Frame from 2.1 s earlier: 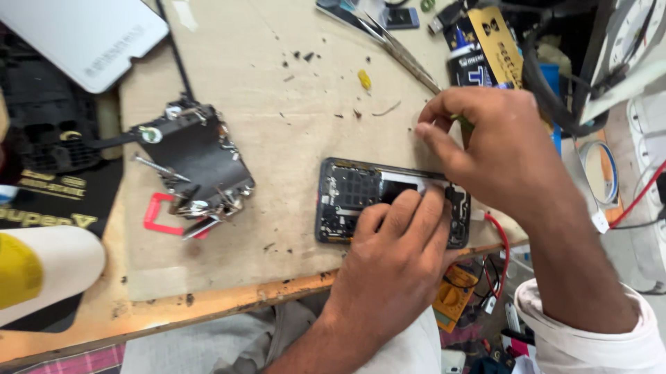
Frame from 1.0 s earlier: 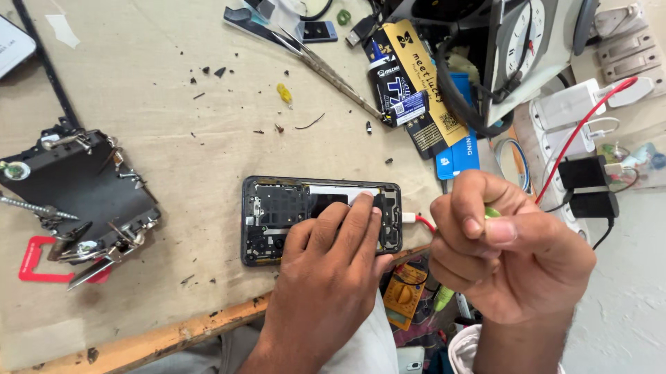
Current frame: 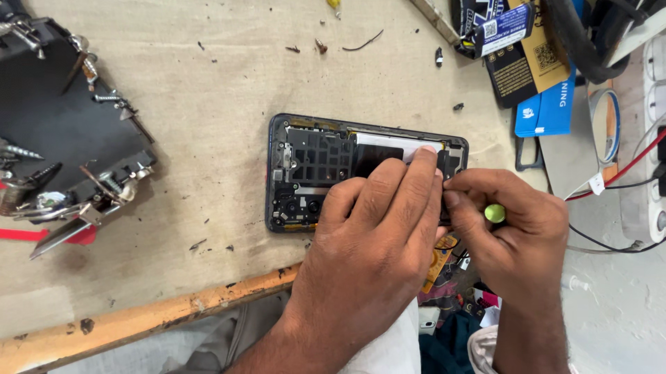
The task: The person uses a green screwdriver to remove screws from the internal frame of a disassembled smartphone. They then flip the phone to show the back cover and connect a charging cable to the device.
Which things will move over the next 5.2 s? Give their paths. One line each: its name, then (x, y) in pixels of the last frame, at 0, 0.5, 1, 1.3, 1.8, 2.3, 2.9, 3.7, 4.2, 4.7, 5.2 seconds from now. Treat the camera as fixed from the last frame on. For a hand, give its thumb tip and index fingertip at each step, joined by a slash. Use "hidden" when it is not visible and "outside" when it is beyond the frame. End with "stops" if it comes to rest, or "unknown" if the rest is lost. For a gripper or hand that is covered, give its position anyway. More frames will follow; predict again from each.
green screwdriver: (494, 214) (498, 211) (567, 216) (575, 230) (501, 266) (496, 257) (472, 160) (390, 32) (475, 161) (476, 237) (461, 257)
left hand: (427, 220)/(424, 173) (424, 222)/(427, 178) (426, 218)/(429, 177) (436, 233)/(427, 181) (458, 222)/(443, 212) (376, 160)/(383, 133) (256, 201)/(235, 200) (258, 219)/(242, 199) (325, 211)/(301, 194) (423, 286)/(395, 269) (376, 277)/(376, 272)
right hand: (452, 193)/(456, 185) (458, 194)/(461, 188) (521, 210)/(530, 186) (581, 244)/(579, 224) (530, 246)/(518, 236) (531, 233)/(529, 217) (452, 166)/(447, 145) (366, 43)/(362, 30) (418, 142)/(406, 148) (425, 232)/(419, 225) (425, 221)/(389, 239)

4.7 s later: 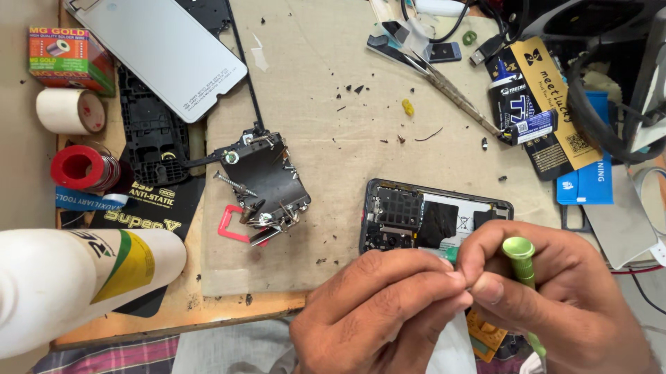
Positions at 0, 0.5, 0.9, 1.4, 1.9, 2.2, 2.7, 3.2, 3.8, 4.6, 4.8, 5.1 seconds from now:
green screwdriver: (527, 286) (509, 296) (553, 299) (545, 303) (557, 313) (554, 236) (491, 179) (484, 180) (468, 169) (443, 182) (457, 169) (515, 106)
left hand: (473, 295)/(454, 274) (440, 291)/(441, 278) (421, 296)/(418, 292) (411, 281)/(421, 279) (425, 288)/(431, 276) (404, 269)/(390, 244) (408, 274)/(406, 258) (408, 275)/(409, 254) (411, 268)/(411, 232) (410, 266)/(416, 229) (406, 261)/(417, 222) (404, 261)/(400, 234)
right hand: (480, 277)/(475, 273) (479, 264)/(449, 280) (606, 275)/(554, 281) (594, 310)/(569, 298) (612, 315)/(609, 302) (583, 253)/(589, 239) (492, 191)/(516, 159) (484, 191)/(501, 156) (459, 164)/(506, 137) (436, 176)/(472, 139) (444, 161)/(488, 122) (507, 98)/(539, 89)

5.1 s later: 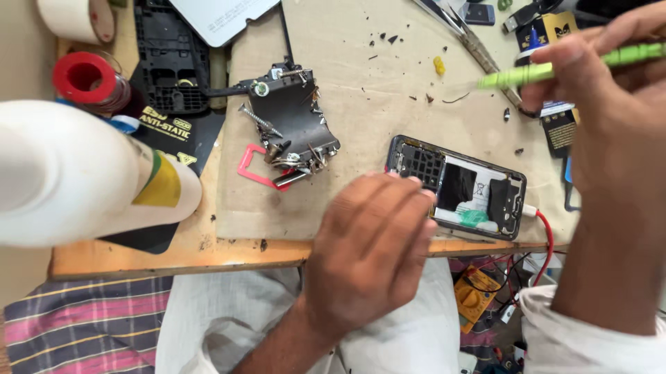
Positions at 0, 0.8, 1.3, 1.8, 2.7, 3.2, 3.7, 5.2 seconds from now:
black smartphone with open back: (455, 187) (483, 188) outside (602, 173) (582, 172) stops
green screwdriver: (557, 69) (522, 140) stops
red charging cable: (549, 247) (612, 364) outside (567, 329) (561, 341) stops
left hand: (422, 221)/(424, 192) (391, 198)/(398, 170) (491, 239)/(497, 215) (524, 189)/(513, 117) (501, 199)/(509, 107) (502, 198)/(512, 105) stops
right hand: (542, 65)/(574, 59) (460, 231)/(481, 163) outside/(643, 183) (618, 167)/(569, 130) (619, 171)/(550, 113) (618, 173)/(548, 117) stops

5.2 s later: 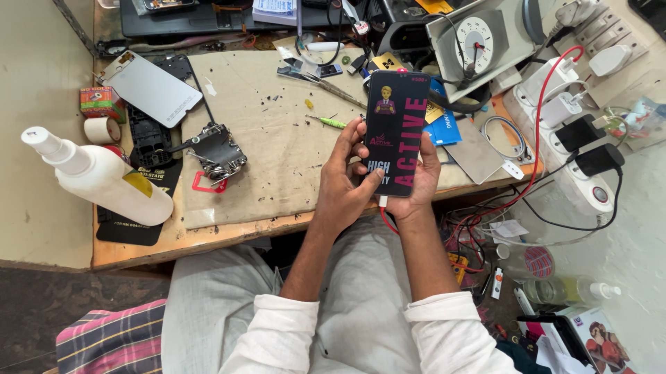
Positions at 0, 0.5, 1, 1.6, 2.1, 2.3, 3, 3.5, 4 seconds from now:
black smartphone with open back: (395, 133) (396, 133) (396, 133) (396, 133) (396, 134) (395, 133) (415, 145) (467, 150) (422, 180)
red charging cable: (391, 225) (391, 226) (391, 226) (391, 226) (390, 226) (391, 226) (485, 223) (527, 236) (500, 226)
left hand: (384, 171)/(360, 111) (384, 170)/(360, 110) (384, 173)/(360, 113) (383, 173)/(361, 113) (383, 173)/(360, 115) (384, 172)/(360, 114) (340, 209)/(326, 174) (355, 134)/(335, 86) (358, 114)/(344, 68)
right hand: (431, 129)/(374, 111) (432, 125)/(377, 107) (431, 129)/(377, 110) (432, 128)/(374, 111) (432, 127)/(373, 110) (432, 125)/(375, 106) (423, 142)/(395, 136) (467, 138)/(444, 130) (413, 170)/(391, 165)

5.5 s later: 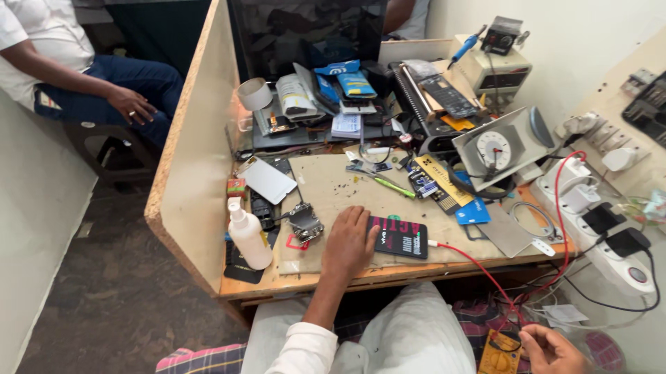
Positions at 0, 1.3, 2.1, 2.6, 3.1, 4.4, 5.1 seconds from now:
red charging cable: (487, 275) (501, 288) (463, 252) stops
beige work mat: (369, 206) (369, 206) (369, 206) (369, 203) (385, 203) (361, 213) (361, 213)
blue cleaning card: (471, 211) (477, 210) hidden hidden hidden (445, 213) (455, 208)
grey rectangular sheet: (506, 231) (506, 231) (521, 241) (522, 224) (524, 206) hidden hidden
left hand: (385, 220)/(371, 201) (489, 268)/(494, 220) (526, 265)/(539, 220) (536, 240)/(531, 233) (522, 219)/(554, 204) (366, 237)/(356, 220) (371, 242)/(362, 228)
right hand: (515, 307)/(515, 302) (495, 298)/(496, 300) (549, 233)/(532, 226) (538, 236)/(534, 221) (511, 251)/(506, 228) (433, 213)/(453, 193) (442, 205)/(449, 189)

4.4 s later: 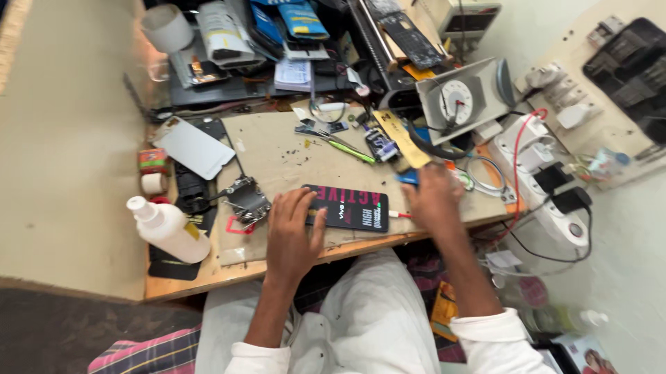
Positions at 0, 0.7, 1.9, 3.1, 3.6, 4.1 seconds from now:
blue cleaning card: (409, 177) (421, 174) (420, 165) stops
blue and yellow packet: (302, 20) (302, 20) (244, 5) outside hidden hidden
silver-white packet: (224, 31) (224, 31) (224, 31) (202, 20) (216, 34) (233, 50)
left hand: (325, 211)/(313, 192) (332, 217)/(321, 200) (331, 220)/(323, 206) stops
right hand: (397, 178)/(418, 154) (408, 171)/(416, 153) (261, 45)/outside (179, 32)/outside (381, 148)/(388, 116) (478, 236)/(503, 218)

